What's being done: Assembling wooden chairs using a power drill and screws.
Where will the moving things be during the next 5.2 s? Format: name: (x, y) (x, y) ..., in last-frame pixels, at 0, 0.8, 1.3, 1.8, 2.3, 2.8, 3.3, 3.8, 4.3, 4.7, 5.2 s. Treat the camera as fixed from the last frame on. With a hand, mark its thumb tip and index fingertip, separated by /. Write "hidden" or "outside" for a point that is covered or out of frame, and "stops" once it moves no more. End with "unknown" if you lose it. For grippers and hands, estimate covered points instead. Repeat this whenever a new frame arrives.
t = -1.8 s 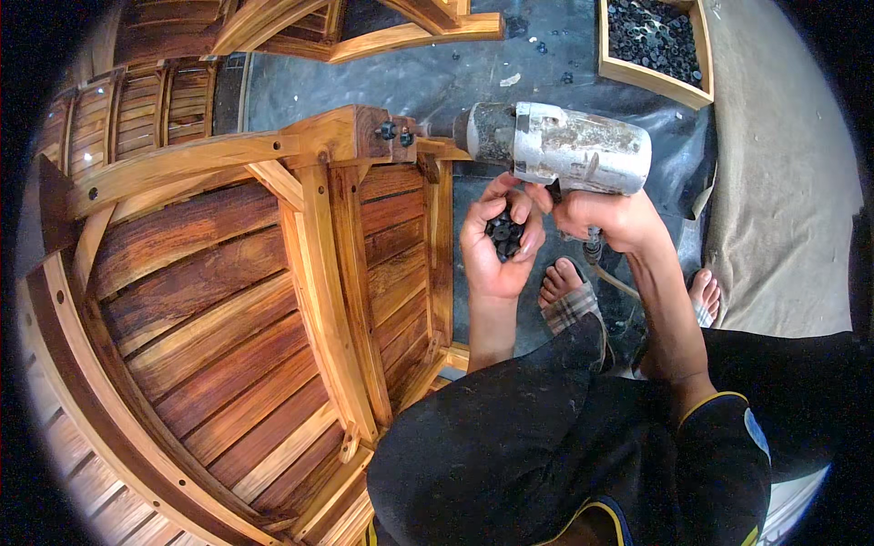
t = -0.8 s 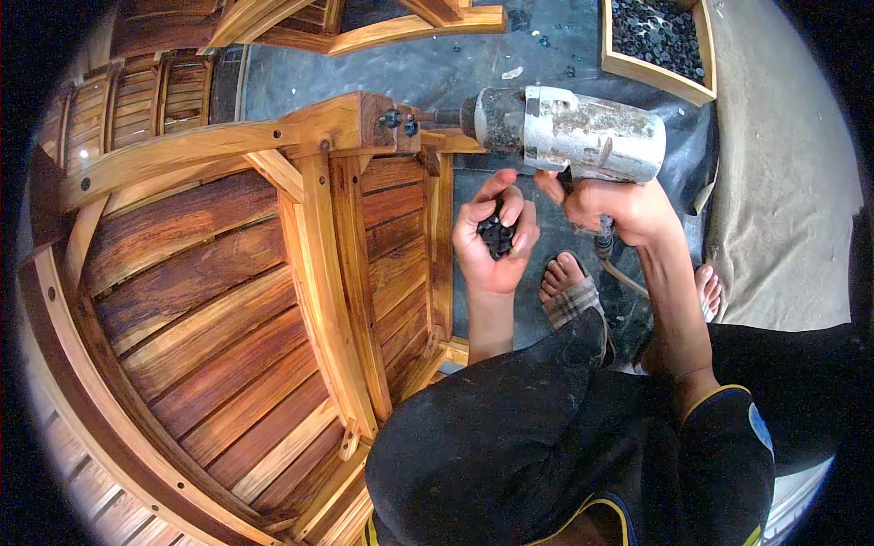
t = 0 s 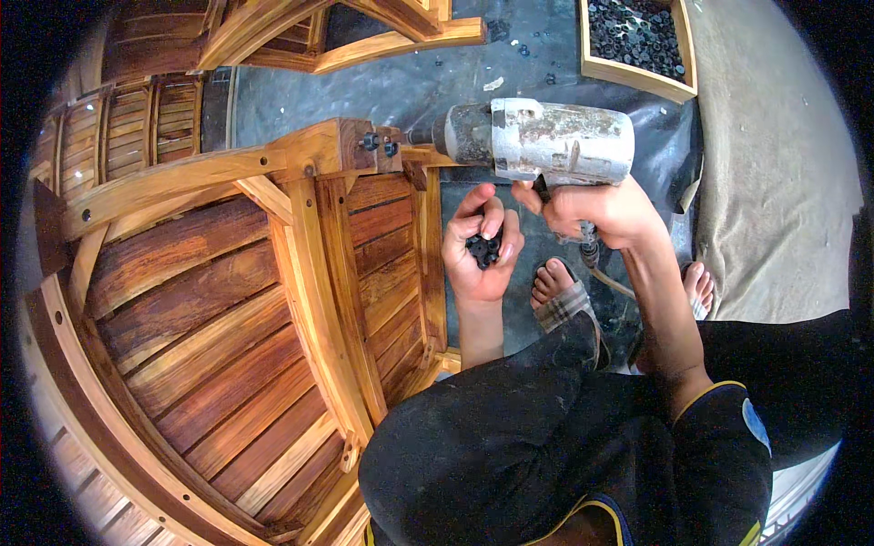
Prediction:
silver pneumatic drill: (544, 141) (542, 140) (541, 138) (535, 134) (539, 136) (539, 134) (530, 135) (526, 128) (523, 127) (521, 127) (562, 165)
handful of black plastic foot pads: (483, 250) (486, 253) (475, 248) (465, 246) (473, 244) (471, 245) (462, 247) (466, 244) (468, 242) (473, 238) (465, 224)
left hand: (471, 220)/(488, 186) (475, 224)/(493, 190) (458, 219)/(471, 189) (450, 214)/(465, 188) (456, 212)/(475, 186) (454, 214)/(472, 179) (441, 211)/(462, 177) (436, 207)/(465, 176) (435, 206)/(468, 181) (444, 204)/(477, 180) (419, 188)/(449, 168)
right hand: (553, 218)/(526, 190) (555, 217)/(524, 185) (556, 214)/(522, 181) (552, 213)/(515, 176) (554, 212)/(525, 184) (551, 213)/(518, 179) (545, 212)/(516, 182) (546, 204)/(517, 177) (547, 202)/(511, 172) (545, 200)/(510, 174) (577, 223)/(549, 197)

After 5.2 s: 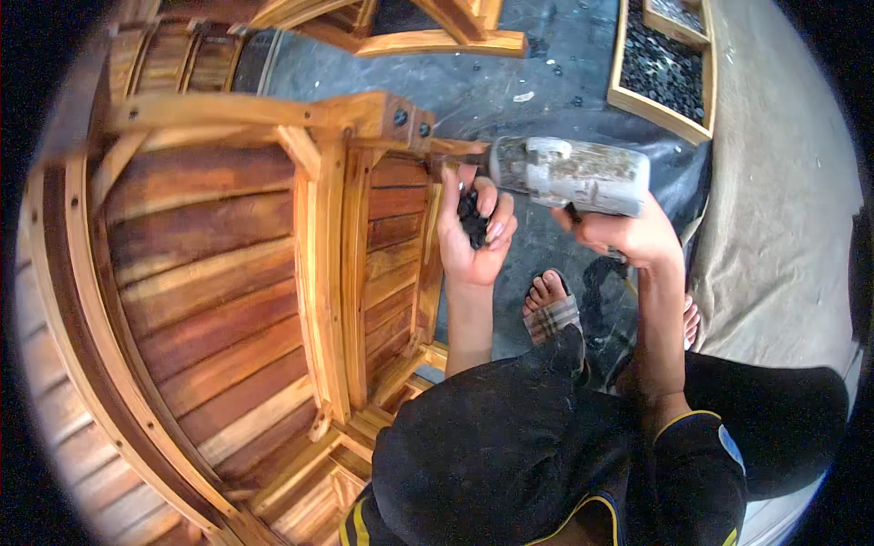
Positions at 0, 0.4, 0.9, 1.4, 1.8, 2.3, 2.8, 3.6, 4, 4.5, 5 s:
silver pneumatic drill: (571, 175) (605, 180) (620, 181) (617, 168) (610, 159) (614, 157) (636, 145) (672, 137) (659, 139) stops
handful of black plastic foot pads: (472, 217) (472, 201) (476, 200) (478, 190) (476, 184) (482, 193) (488, 227) hidden hidden hidden hidden
silver screw: hidden hidden (478, 162) (470, 146) (456, 138) hidden hidden hidden hidden hidden hidden
left hand: (436, 177)/(467, 162) (439, 151)/(482, 123) (453, 145)/(503, 142) (454, 131)/(512, 122) (445, 129)/(503, 108) (444, 150)/(488, 121) (477, 190)/(492, 204) (590, 184)/(575, 186) (593, 189)/(577, 191) (585, 193)/(576, 193) (590, 189)/(587, 193)
right hand: (577, 229)/(555, 202) (615, 237)/(591, 200) (625, 239)/(603, 202) (616, 233)/(590, 187) (609, 228)/(587, 188) (609, 227)/(589, 191) (627, 211)/(611, 179) (659, 188)/(650, 160) (648, 192)/(638, 162) stops

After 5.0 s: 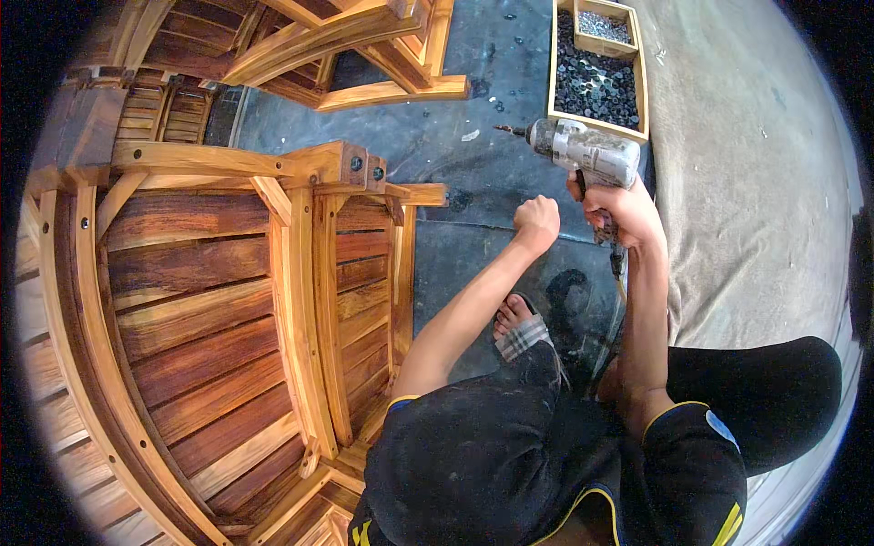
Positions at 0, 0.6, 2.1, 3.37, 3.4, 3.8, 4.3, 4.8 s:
silver pneumatic drill: (587, 152) (580, 157) (624, 155) (617, 151) (616, 150) (614, 152) (620, 153) (592, 162)
handful of black plastic foot pads: hidden (514, 246) hidden hidden hidden hidden (532, 243) (504, 221)
left hand: (546, 212)/(544, 216) (527, 225)/(528, 244) (559, 214)/(538, 215) (550, 226)/(544, 227) (548, 227)/(545, 227) (547, 229)/(543, 233) (534, 216)/(531, 232) (498, 185)/(510, 199)
right hand: (587, 203)/(576, 180) (581, 210)/(565, 180) (618, 198)/(608, 174) (613, 199)/(601, 176) (612, 199)/(600, 175) (608, 201)/(597, 173) (613, 201)/(601, 175) (593, 214)/(579, 185)

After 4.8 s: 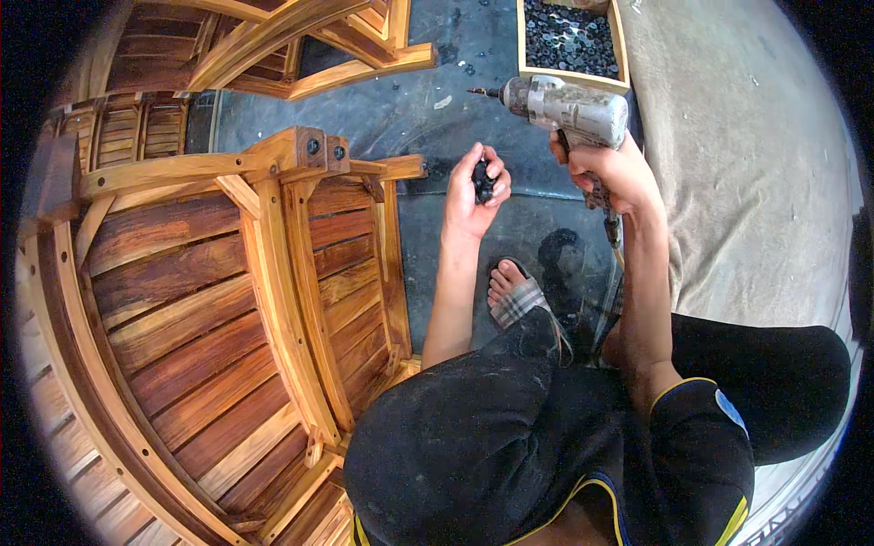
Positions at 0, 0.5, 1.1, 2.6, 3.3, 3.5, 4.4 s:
handful of black plastic foot pads: (482, 182) (458, 166) (421, 133) (401, 151) (386, 146) stops
silver screw: hidden hidden (415, 92) (371, 59) stops
left hand: (472, 144)/(486, 158) (446, 123)/(469, 130) (402, 82)/(427, 79) (371, 113)/(405, 97) (350, 101)/(380, 88) (357, 101)/(383, 91) (357, 100)/(388, 88)
right hand: (576, 165)/(558, 135) (574, 175)/(549, 137) (580, 182)/(554, 144) (546, 194)/(517, 158) (543, 189)/(514, 150) stops

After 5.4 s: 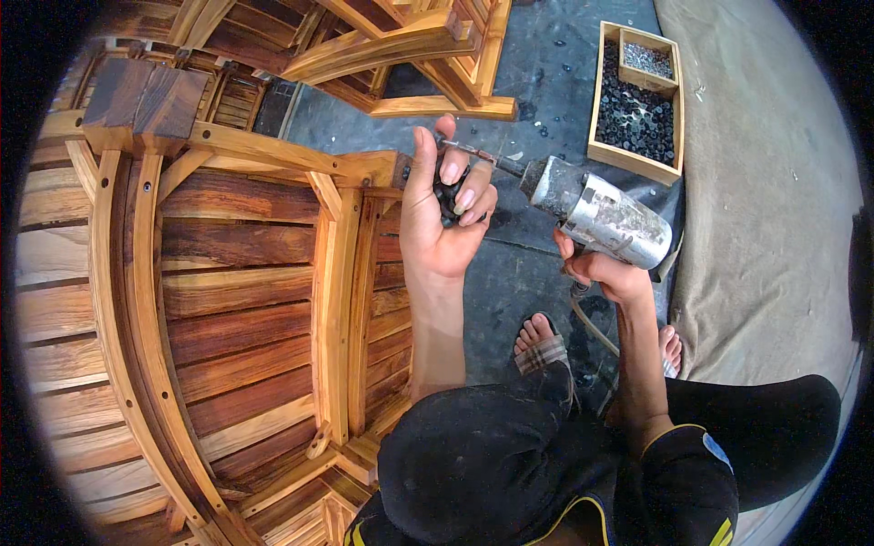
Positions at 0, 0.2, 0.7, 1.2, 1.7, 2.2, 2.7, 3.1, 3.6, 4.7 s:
silver pneumatic drill: (602, 216) (605, 208) (590, 206) (533, 70) outside outside outside outside outside outside
handful of black plastic foot pads: (448, 192) (450, 191) (419, 211) (293, 156) (256, 138) (254, 141) (507, 270) (538, 298) hidden hidden
black plastic foot pad: hidden hidden hidden (214, 88) (160, 96) (156, 103) stops
silver screw: (442, 142) (439, 133) (369, 112) (274, 95) (168, 94) (163, 102) (177, 88) (168, 96) (157, 107) (174, 96)
left hand: (405, 135)/(440, 121) (406, 132)/(443, 116) (363, 148)/(403, 136) (221, 103)/(251, 44) (176, 104)/(186, 50) (174, 109)/(185, 53) (512, 239)/(533, 233) (537, 284)/(555, 286) (541, 284)/(560, 284) (539, 281)/(558, 276)
right hand: (575, 269)/(564, 239) (576, 267)/(567, 240) (561, 267)/(553, 242) (516, 181)/(464, 127) (470, 134)/(404, 69) (471, 125)/(405, 63) (494, 59)/(404, 10) (479, 70)/(394, 27) (478, 87)/(374, 36) (468, 103)/(396, 40)

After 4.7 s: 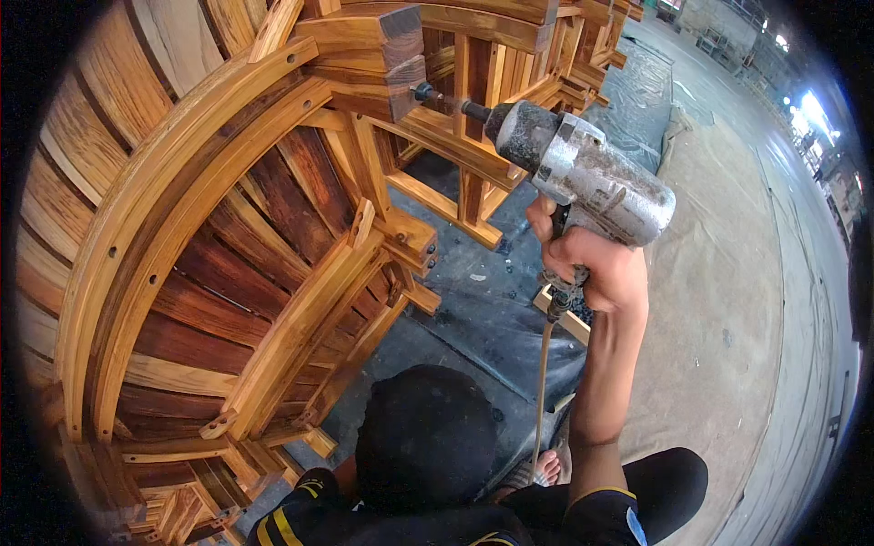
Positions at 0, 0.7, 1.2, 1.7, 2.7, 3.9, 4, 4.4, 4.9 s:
silver pneumatic drill: (587, 175) (596, 161) (600, 158) (598, 158) (588, 155) (583, 291) (586, 294) (599, 299) (598, 300)
left hand: (460, 379)/(476, 381) (454, 383)/(470, 384) (458, 381)/(475, 383) (458, 381)/(475, 381) (458, 385)/(476, 383) (465, 371)/(484, 365) (471, 369)/(488, 364) (475, 366)/(494, 368) (468, 365)/(480, 373)
right hand: (561, 252)/(548, 202) (571, 245)/(556, 207) (573, 248)/(562, 193) (571, 246)/(560, 196) (560, 245)/(552, 190) (557, 333)/(563, 291) (560, 333)/(566, 295) (574, 337)/(578, 306) (574, 333)/(578, 307)

